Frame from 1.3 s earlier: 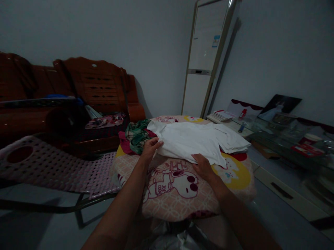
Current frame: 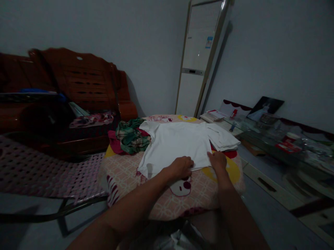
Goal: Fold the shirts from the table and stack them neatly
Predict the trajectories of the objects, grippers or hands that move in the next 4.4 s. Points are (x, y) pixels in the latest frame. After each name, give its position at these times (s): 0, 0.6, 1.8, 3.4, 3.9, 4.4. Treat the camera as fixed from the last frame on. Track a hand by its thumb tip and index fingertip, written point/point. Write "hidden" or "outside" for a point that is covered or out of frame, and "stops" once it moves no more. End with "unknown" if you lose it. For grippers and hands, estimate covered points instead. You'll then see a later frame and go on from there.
left hand: (191, 172)/(192, 168) (192, 168)/(190, 170) (193, 171)/(194, 171) (181, 169)/(185, 163) (182, 178)/(185, 171) (192, 179)/(191, 173)
right hand: (210, 152)/(212, 156) (214, 154)/(212, 153) (227, 152)/(225, 152) (195, 157)/(195, 159) stops

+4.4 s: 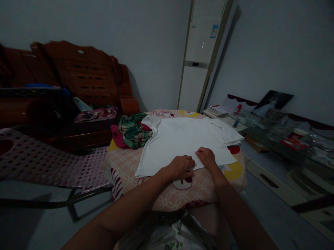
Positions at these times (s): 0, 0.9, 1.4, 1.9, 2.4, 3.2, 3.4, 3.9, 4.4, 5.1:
left hand: (193, 174)/(192, 168) (188, 158)/(189, 161) (192, 159)/(192, 162) unknown
right hand: (196, 152)/(196, 154) (194, 168)/(193, 165) (195, 169)/(193, 170) (194, 170)/(193, 169) (193, 168)/(193, 169) (199, 167)/(196, 166) (204, 168)/(197, 166) (203, 167)/(200, 167) (201, 165)/(199, 166) (192, 153)/(191, 156)

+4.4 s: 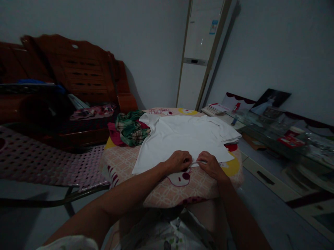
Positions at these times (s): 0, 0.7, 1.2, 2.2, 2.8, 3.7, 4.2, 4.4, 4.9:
white T-shirt: (184, 139) (185, 138) (187, 140) (189, 140) (185, 140) (192, 138) stops
left hand: (190, 163)/(191, 164) (183, 149)/(185, 150) (167, 131)/(169, 130) (166, 129)/(167, 125) (148, 141)/(144, 142) (170, 136)/(169, 138) (148, 126)/(148, 125) (150, 123)/(148, 125) (169, 110)/(170, 113)
right hand: (199, 163)/(197, 163) (190, 151)/(189, 154) (168, 162)/(163, 152) (168, 161)/(165, 150) (170, 156)/(167, 148) (176, 146)/(173, 139) (173, 151)/(165, 149) (171, 153)/(168, 154) (185, 153)/(180, 153)

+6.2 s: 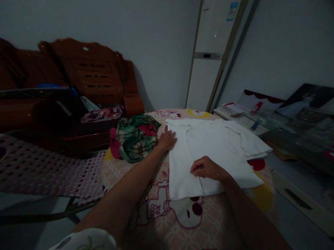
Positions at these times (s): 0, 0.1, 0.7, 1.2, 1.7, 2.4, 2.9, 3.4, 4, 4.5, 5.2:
white T-shirt: (208, 151) (208, 151) (208, 152) (208, 152) (203, 152) (200, 153) (199, 153) (199, 153) (198, 153) (196, 155) (188, 154)
left hand: (176, 139)/(175, 134) (173, 137)/(172, 133) (170, 135)/(168, 136) (171, 137)/(173, 131) (165, 136)/(167, 128) (163, 138)/(166, 129) (170, 129)/(171, 125) (165, 130)/(168, 124) (194, 140)/(195, 134) (201, 146)/(202, 140) (202, 142)/(200, 137)
right hand: (194, 175)/(192, 175) (193, 176)/(191, 176) (178, 179)/(176, 177) (178, 188)/(172, 186) (168, 186)/(165, 188) (165, 187)/(156, 184) (171, 176)/(167, 178) (171, 178)/(166, 179) (171, 178)/(169, 180) (233, 151)/(236, 156) (197, 168)/(194, 164)

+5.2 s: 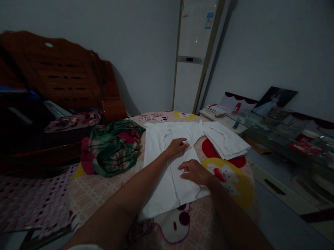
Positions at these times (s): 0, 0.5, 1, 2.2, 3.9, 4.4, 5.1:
left hand: (188, 145)/(187, 140) (188, 164)/(189, 149) (184, 162)/(189, 154) (188, 170)/(181, 169) (167, 135)/(171, 133) (176, 149)/(176, 140) (178, 153)/(178, 144)
right hand: (183, 173)/(180, 169) (198, 140)/(199, 139) (190, 123)/(189, 123) (196, 167)/(194, 154) (178, 193)/(185, 197) (187, 156)/(183, 152) (189, 135)/(188, 137)

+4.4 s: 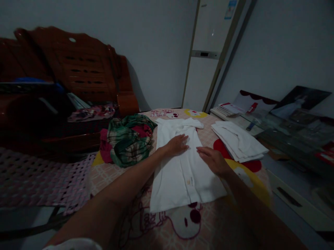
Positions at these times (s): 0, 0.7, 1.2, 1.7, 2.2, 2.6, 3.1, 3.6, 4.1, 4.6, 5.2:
left hand: (187, 146)/(187, 137) (188, 151)/(189, 141) (189, 151)/(190, 142) (189, 151)/(190, 141) (188, 150)/(189, 141) (189, 150)/(189, 141) (189, 148)/(188, 140) (189, 148)/(188, 140) (185, 144)/(187, 139) (192, 178)/(200, 181) (199, 208)/(201, 194)
right hand: (199, 154)/(195, 150) (200, 133)/(199, 135) (199, 132)/(199, 133) (197, 146)/(203, 149) (200, 145)/(202, 147) (199, 135)/(200, 140) (197, 131)/(198, 131) (188, 135)/(186, 133) (205, 145)/(204, 144) (208, 152)/(209, 153) (209, 153)/(209, 155)

